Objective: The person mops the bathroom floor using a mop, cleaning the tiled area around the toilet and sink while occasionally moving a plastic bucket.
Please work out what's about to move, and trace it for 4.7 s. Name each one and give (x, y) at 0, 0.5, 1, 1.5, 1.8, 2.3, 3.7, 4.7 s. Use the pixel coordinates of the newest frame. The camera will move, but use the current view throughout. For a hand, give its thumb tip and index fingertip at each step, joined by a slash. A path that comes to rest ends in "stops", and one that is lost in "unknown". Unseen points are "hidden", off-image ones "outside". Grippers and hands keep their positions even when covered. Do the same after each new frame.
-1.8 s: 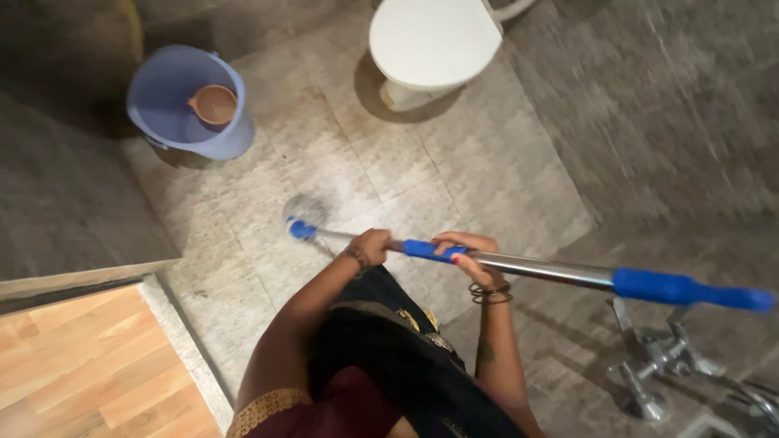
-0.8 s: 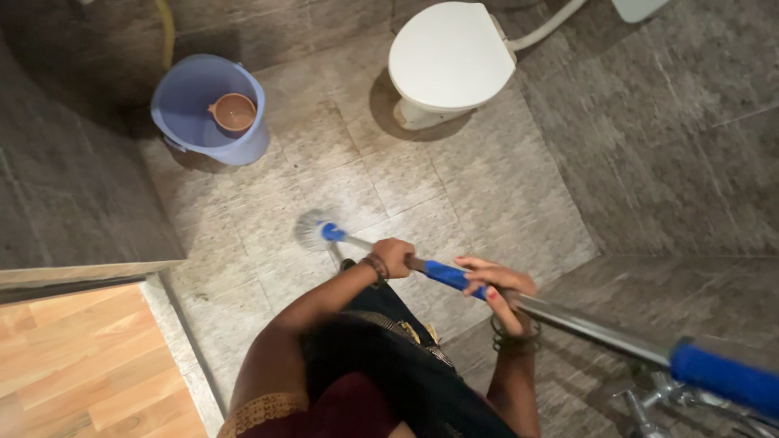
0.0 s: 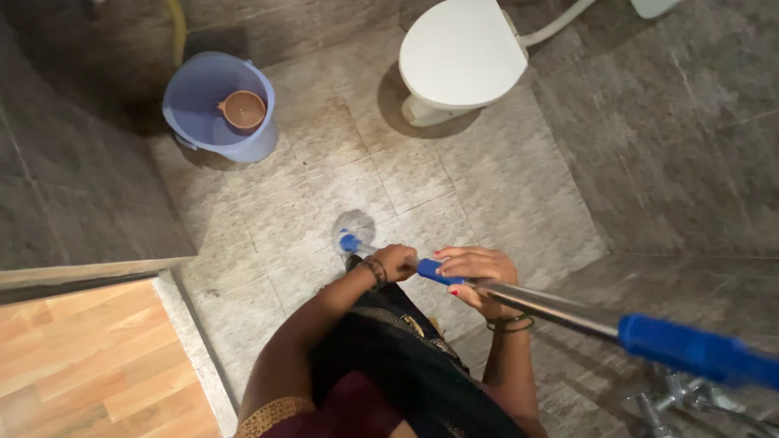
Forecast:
mop with blue and steel handle: (436, 270) (380, 272) (428, 269) (492, 260) (466, 266) (390, 285) (420, 277) (467, 289)
left hand: (414, 271)/(410, 266) (345, 277)/(344, 274) (364, 275)/(362, 266) (437, 250)/(442, 247) (412, 264)/(413, 258) (344, 289)/(341, 288) (377, 266)/(376, 262) (406, 273)/(410, 271)
right hand: (442, 294)/(446, 276) (402, 272)/(393, 247) (455, 267)/(446, 263) (507, 266)/(505, 245) (484, 266)/(479, 232) (415, 289)/(405, 279) (444, 307)/(439, 293) (496, 309)/(491, 293)

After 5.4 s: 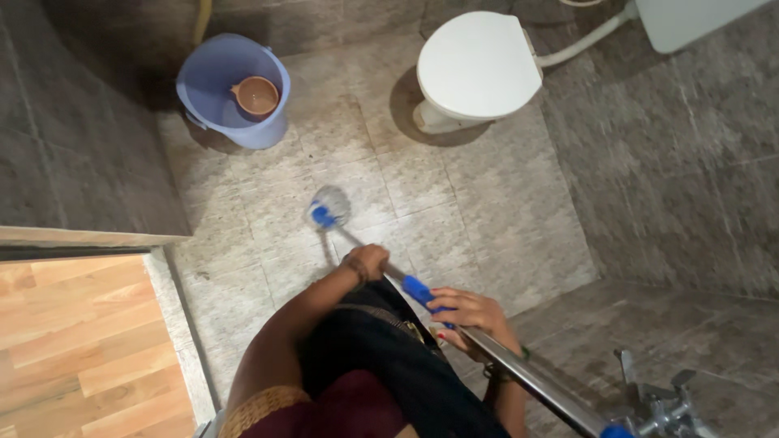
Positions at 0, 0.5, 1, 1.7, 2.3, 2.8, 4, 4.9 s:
mop with blue and steel handle: (420, 293) (355, 300) (433, 308) (416, 288) (349, 297) (333, 313) (482, 285) (349, 284)
left hand: (381, 270)/(383, 265) (312, 297)/(307, 294) (379, 285)/(381, 282) (385, 260)/(389, 257) (306, 286)/(305, 282) (299, 307)/(295, 294) (443, 254)/(453, 252) (306, 264)/(306, 260)
right hand: (434, 332)/(437, 316) (379, 323)/(375, 305) (454, 337)/(453, 317) (424, 328)/(427, 315) (365, 333)/(352, 311) (359, 352)/(348, 346) (482, 330)/(486, 316) (367, 321)/(361, 306)

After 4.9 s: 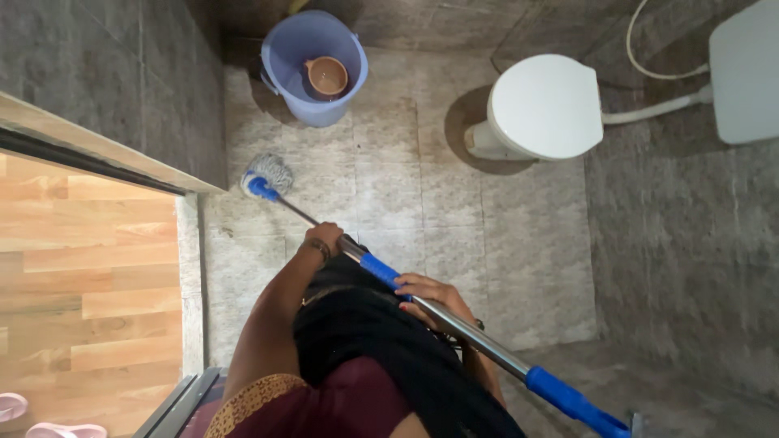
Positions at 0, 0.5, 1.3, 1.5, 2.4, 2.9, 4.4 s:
mop with blue and steel handle: (382, 273) (405, 278) (514, 308) (499, 298) (386, 307) (427, 304) (468, 308)
left hand: (338, 245)/(339, 241) (360, 252)/(360, 248) (455, 279)/(460, 276) (443, 272)/(446, 271) (334, 309)/(338, 303) (370, 290)/(369, 286) (397, 295)/(400, 289)
right hand: (403, 308)/(401, 293) (432, 318)/(428, 300) (543, 338)/(549, 310) (526, 331)/(526, 294) (406, 340)/(394, 322) (449, 348)/(441, 324) (498, 347)/(498, 323)

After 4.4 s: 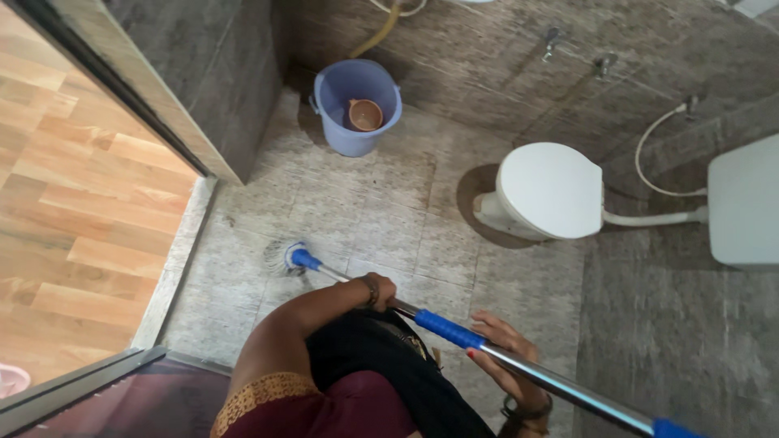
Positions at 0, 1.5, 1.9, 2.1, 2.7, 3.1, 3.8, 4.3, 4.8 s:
mop with blue and steel handle: (447, 328) (398, 311) (455, 327) (459, 327) (384, 321) (395, 316) (449, 315) (362, 318) (400, 316)
left hand: (382, 309)/(385, 305) (338, 304)/(342, 299) (399, 298)/(406, 297) (408, 297)/(414, 295) (336, 314)/(338, 310) (336, 313)/(341, 309) (398, 288)/(405, 287) (312, 324)/(313, 316) (345, 311)/(347, 306)
right hand: (466, 353)/(472, 330) (414, 333)/(414, 308) (468, 360)/(473, 333) (468, 363)/(472, 337) (406, 348)/(400, 328) (412, 341)/(411, 315) (462, 349)/(466, 331) (386, 335)/(381, 316) (418, 341)/(419, 317)

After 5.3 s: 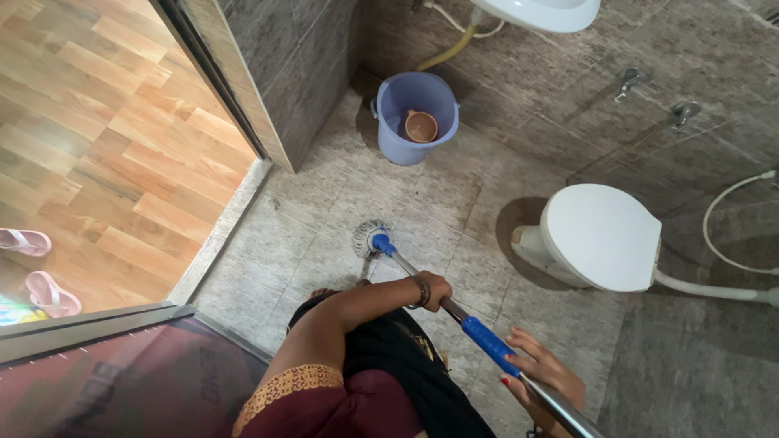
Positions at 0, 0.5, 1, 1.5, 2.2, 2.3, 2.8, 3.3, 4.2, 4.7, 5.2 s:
mop with blue and steel handle: (488, 343) (430, 315) (399, 311) (455, 323) (421, 313) (407, 311) (405, 312) (458, 327) (392, 312) (411, 312) (459, 315)
left hand: (435, 306)/(442, 306) (376, 303)/(378, 298) (345, 304)/(347, 299) (398, 300)/(401, 295) (370, 303)/(372, 297) (358, 305)/(360, 300) (353, 307)/(354, 299) (400, 302)/(405, 297) (348, 307)/(346, 303) (354, 306)/(358, 299) (411, 285)/(416, 284)
right hand: (495, 376)/(504, 358) (451, 342)/(449, 319) (419, 333)/(420, 311) (471, 350)/(480, 325) (443, 340)/(441, 319) (431, 337)/(427, 316) (423, 334)/(426, 309) (471, 356)/(483, 329) (412, 335)/(410, 314) (430, 334)/(433, 309) (470, 355)/(479, 328)

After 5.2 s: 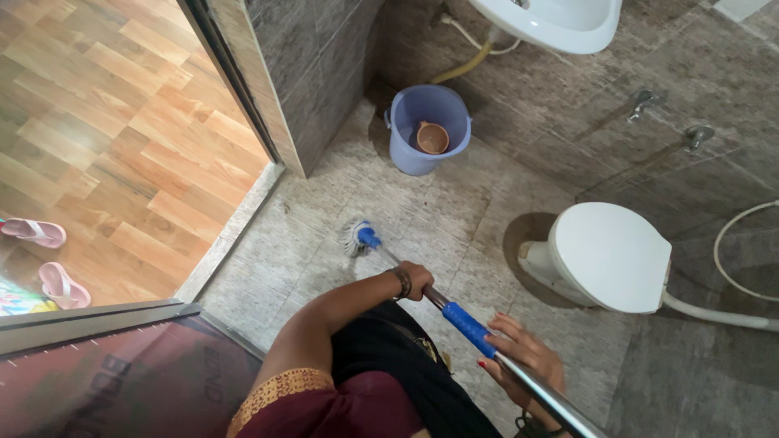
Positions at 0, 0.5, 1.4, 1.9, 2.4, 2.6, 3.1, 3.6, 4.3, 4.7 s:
mop with blue and steel handle: (467, 326) (420, 315) (446, 326) (459, 337) (425, 340) (415, 335) (410, 299) (403, 255) (377, 257) (397, 275)
left hand: (419, 294)/(424, 293) (370, 305)/(372, 301) (390, 301)/(393, 297) (411, 303)/(420, 301) (389, 315)/(393, 309) (367, 315)/(370, 311) (370, 287)/(370, 280) (383, 231)/(388, 229) (348, 245)/(352, 244) (353, 262)/(357, 258)
right hand: (478, 366)/(488, 340) (435, 344)/(438, 320) (459, 354)/(469, 326) (471, 374)/(477, 344) (445, 387)/(442, 371) (440, 377)/(436, 355) (421, 318)/(419, 295) (393, 271)/(399, 257) (375, 266)/(375, 248) (405, 289)/(403, 268)

